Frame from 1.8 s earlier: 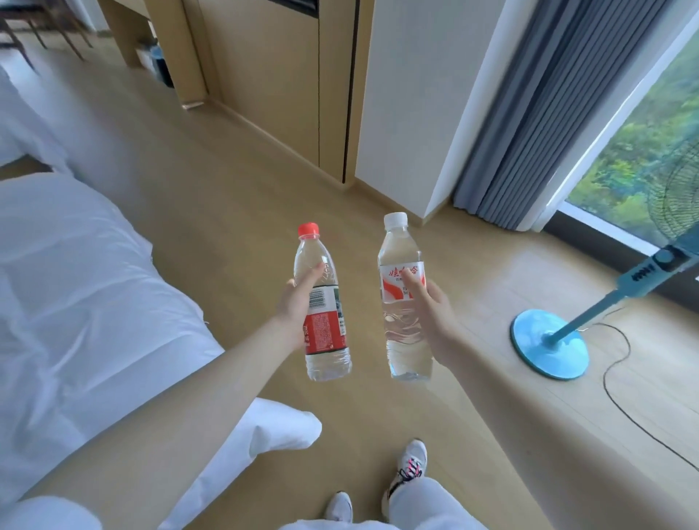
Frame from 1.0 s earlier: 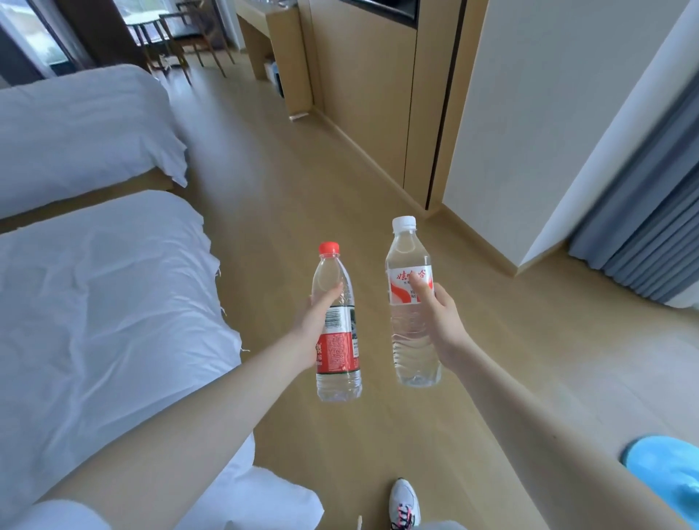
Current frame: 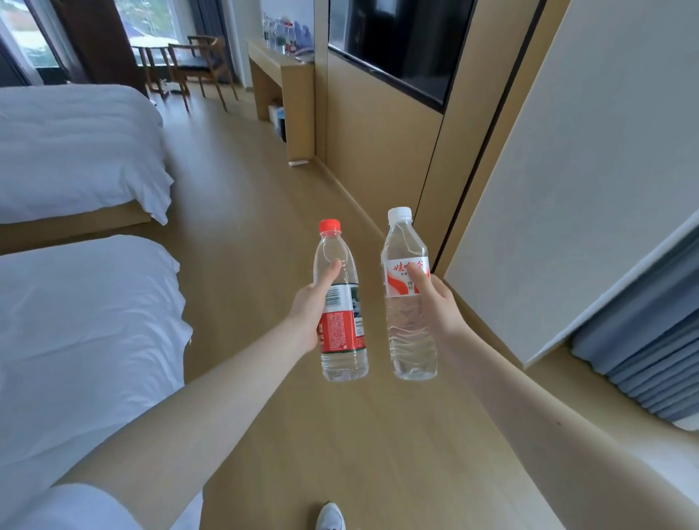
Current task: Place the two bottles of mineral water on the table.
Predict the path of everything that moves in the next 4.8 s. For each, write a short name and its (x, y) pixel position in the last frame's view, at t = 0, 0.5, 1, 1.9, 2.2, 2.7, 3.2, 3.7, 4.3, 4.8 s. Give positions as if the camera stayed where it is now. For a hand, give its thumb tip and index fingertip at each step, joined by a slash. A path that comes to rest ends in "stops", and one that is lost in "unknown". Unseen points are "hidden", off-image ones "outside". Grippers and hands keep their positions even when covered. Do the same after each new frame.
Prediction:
red-capped water bottle with red label: (339, 303) (253, 272) (219, 239) (247, 166) (232, 140) (210, 126) (222, 112) (236, 97) (227, 89) (210, 81)
white-capped water bottle with red and white label: (408, 296) (321, 256) (273, 216) (289, 157) (274, 136) (249, 117) (251, 104) (264, 94) (257, 84) (233, 73)
left hand: (345, 263)/(350, 287) (244, 235)/(269, 259) (210, 206)/(230, 226) (239, 140)/(252, 161) (228, 116)/(241, 139) (208, 104)/(220, 125) (219, 89)/(230, 114) (236, 78)/(240, 100) (226, 73)/(231, 91) (207, 67)/(215, 82)
right hand: (408, 265)/(397, 276) (314, 229)/(312, 247) (265, 189)/(264, 213) (284, 139)/(281, 154) (270, 116)/(269, 135) (247, 97)/(246, 116) (248, 88)/(249, 107) (260, 78)/(259, 95) (253, 71)/(253, 86) (229, 59)/(231, 74)

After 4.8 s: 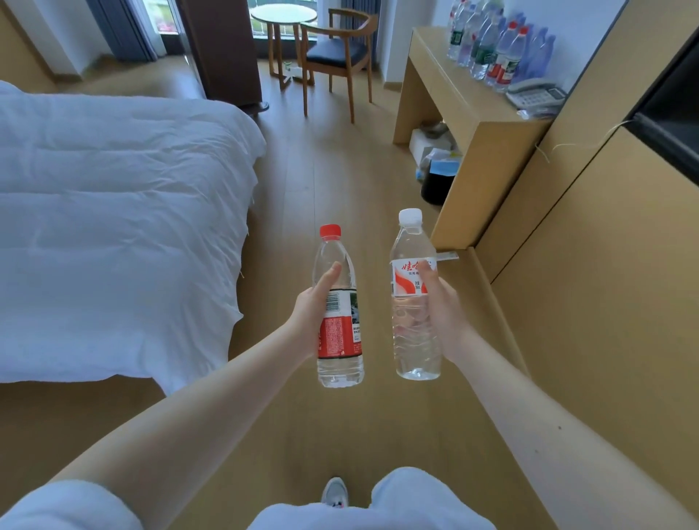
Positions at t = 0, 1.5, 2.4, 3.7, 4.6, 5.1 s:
red-capped water bottle with red label: (337, 308) (329, 91) (316, 40) outside outside outside
white-capped water bottle with red and white label: (415, 297) (367, 104) (347, 57) (386, 20) outside outside
left hand: (342, 270)/(351, 293) (330, 98)/(334, 122) (322, 51)/(330, 78) (374, 10)/(375, 34) (368, 2)/(368, 17) outside
right hand: (417, 261)/(404, 284) (365, 88)/(361, 121) (349, 49)/(348, 77) (391, 22)/(386, 34) outside/(379, 11) outside

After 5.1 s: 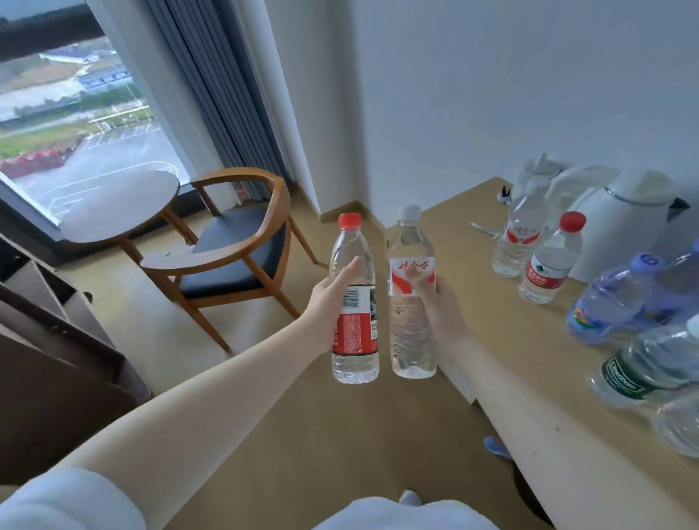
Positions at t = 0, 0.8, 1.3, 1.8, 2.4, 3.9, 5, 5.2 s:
red-capped water bottle with red label: (354, 301) (480, 184) (468, 161) (494, 187) (511, 201) (462, 280) hidden hidden
white-capped water bottle with red and white label: (412, 295) (533, 230) (522, 196) (549, 235) (557, 242) (511, 317) hidden hidden
left hand: (361, 261)/(364, 279) (519, 203)/(510, 213) (518, 223)/(516, 208) (522, 258)/(521, 236) (527, 273)/(521, 251) outside unknown
right hand: (402, 269)/(393, 278) (539, 229)/(556, 234) (532, 234)/(578, 248) (546, 275)/(590, 286) (543, 284)/(589, 295) outside unknown

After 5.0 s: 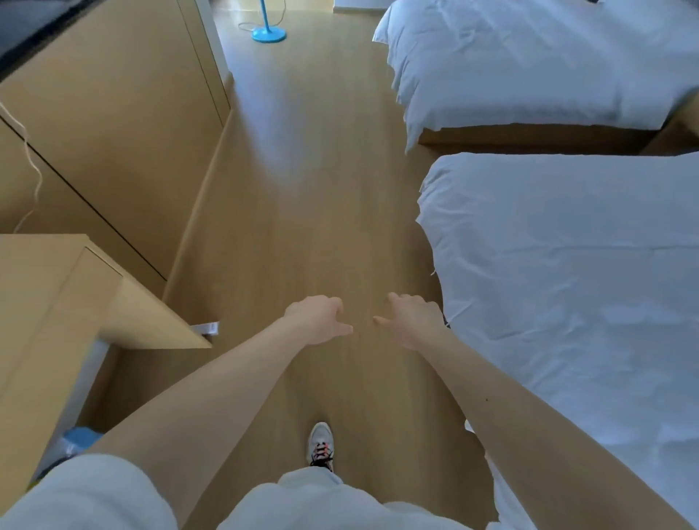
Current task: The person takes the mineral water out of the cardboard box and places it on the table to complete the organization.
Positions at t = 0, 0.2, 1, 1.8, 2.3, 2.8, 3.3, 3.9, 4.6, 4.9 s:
left hand: (352, 323)/(339, 308) (317, 288)/(307, 280) (295, 195)/(285, 194) (334, 132)/(326, 132) (303, 84)/(299, 85) (286, 62)/(282, 65) (300, 46)/(294, 49) (322, 31)/(318, 34) (308, 10)/(305, 14) outside/(299, 3)
right hand: (374, 315)/(388, 301) (339, 280)/(355, 273) (318, 186)/(329, 183) (353, 124)/(362, 125) (322, 76)/(332, 78) (304, 53)/(313, 54) (315, 40)/(321, 41) (337, 26)/(342, 30) (321, 4)/(328, 8) outside

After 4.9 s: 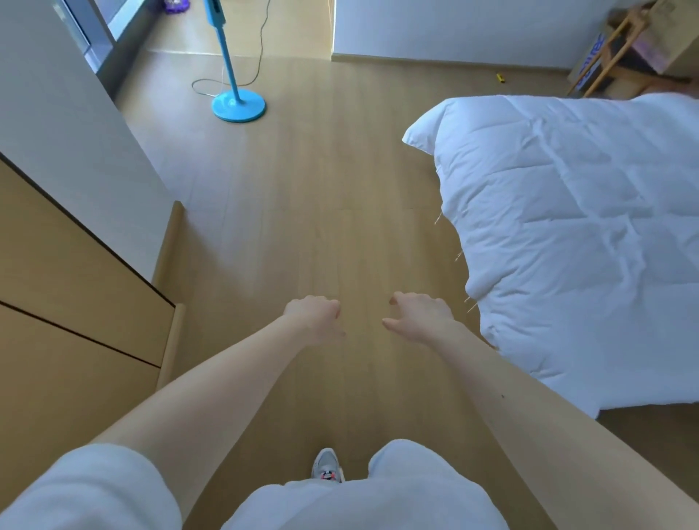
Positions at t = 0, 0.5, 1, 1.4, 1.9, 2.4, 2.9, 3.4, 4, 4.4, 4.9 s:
left hand: (346, 326)/(333, 311) (323, 236)/(312, 228) (357, 155)/(346, 151) (361, 124)/(353, 123) (329, 72)/(323, 72) (333, 53)/(328, 55) (362, 19)/(358, 22) (367, 4)/(363, 7) outside outside outside
right hand: (383, 316)/(393, 298) (353, 225)/(360, 216) (372, 149)/(377, 146) (378, 117)/(384, 116) (344, 65)/(351, 67) (346, 45)/(352, 47) (374, 15)/(378, 20) (381, 4)/(385, 9) outside outside outside

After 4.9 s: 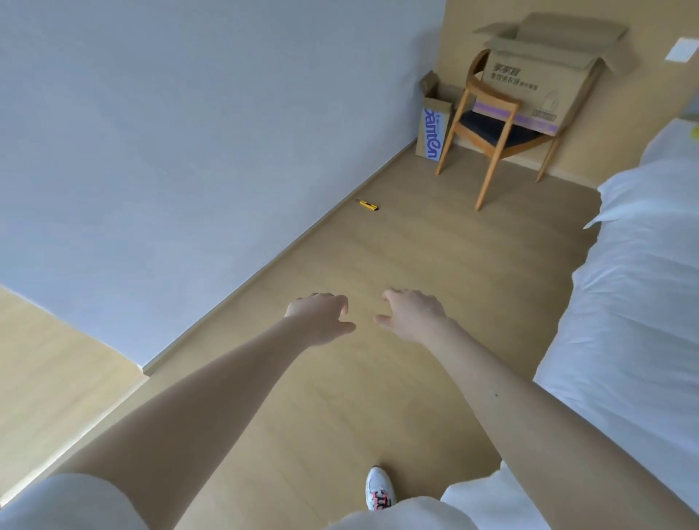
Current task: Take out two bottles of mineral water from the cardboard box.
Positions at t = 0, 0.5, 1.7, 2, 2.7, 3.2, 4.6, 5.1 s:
left hand: (354, 319)/(346, 305) (400, 246)/(395, 238) (434, 96)/(431, 95) (470, 63)/(466, 62) (481, 44)/(479, 45) (488, 48)/(488, 50) (538, 20)/(537, 20) (532, 30)/(531, 32)
right hand: (375, 312)/(386, 296) (416, 244)/(429, 235) (449, 99)/(460, 100) (480, 62)/(490, 61) (491, 38)/(500, 37) (498, 40)/(504, 43) (553, 28)/(561, 27) (555, 38)/(564, 37)

